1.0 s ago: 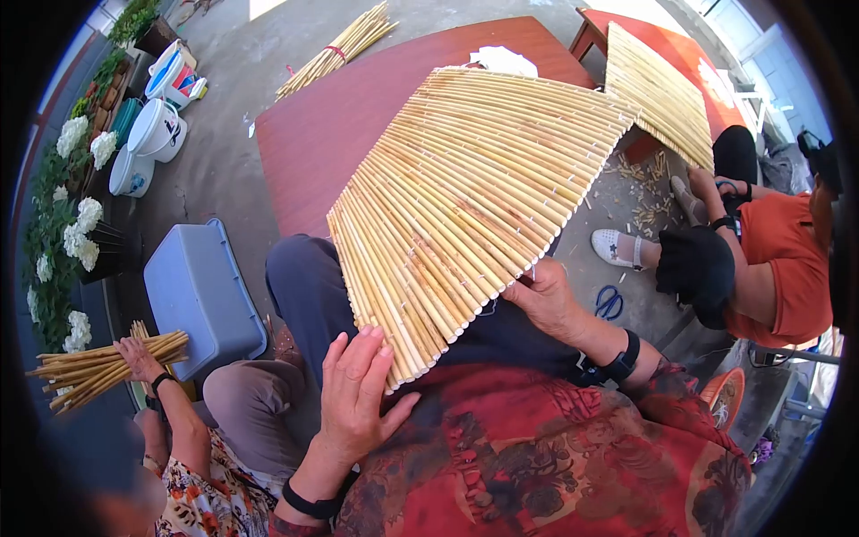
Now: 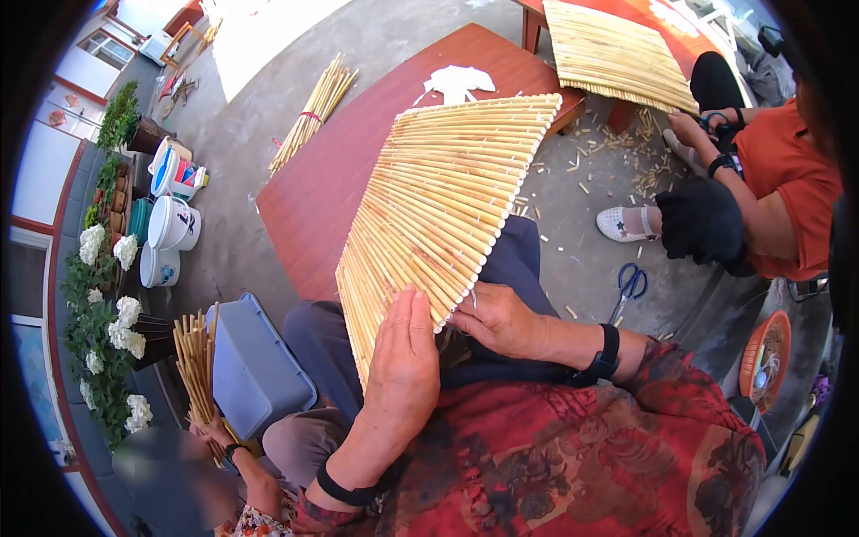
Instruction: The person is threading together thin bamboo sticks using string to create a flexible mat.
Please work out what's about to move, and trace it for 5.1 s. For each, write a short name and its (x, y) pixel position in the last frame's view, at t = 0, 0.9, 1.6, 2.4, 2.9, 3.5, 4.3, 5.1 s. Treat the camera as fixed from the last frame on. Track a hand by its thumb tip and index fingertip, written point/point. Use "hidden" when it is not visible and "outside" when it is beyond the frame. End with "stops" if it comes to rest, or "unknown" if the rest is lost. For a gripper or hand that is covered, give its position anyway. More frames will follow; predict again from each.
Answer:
bamboo stick mat: (434, 212) (302, 223) (296, 286) (303, 281) (336, 258) (335, 262) (395, 276) (397, 257)
needle with pale blue string: hidden (425, 255) (415, 275) (344, 301) (344, 317) (374, 310) hidden hidden
left hand: (423, 336)/(418, 294) (327, 374)/(298, 348) (308, 361)/(289, 339) (326, 357)/(308, 335) (376, 368)/(344, 330) (389, 381)/(351, 331) (430, 435)/(415, 388) (422, 429)/(373, 354)
right hand: (450, 319)/(435, 296) (361, 360)/(361, 348) (346, 333)/(343, 324) (339, 292)/(341, 300) (350, 283)/(346, 290) (387, 254)/(380, 262) unknown

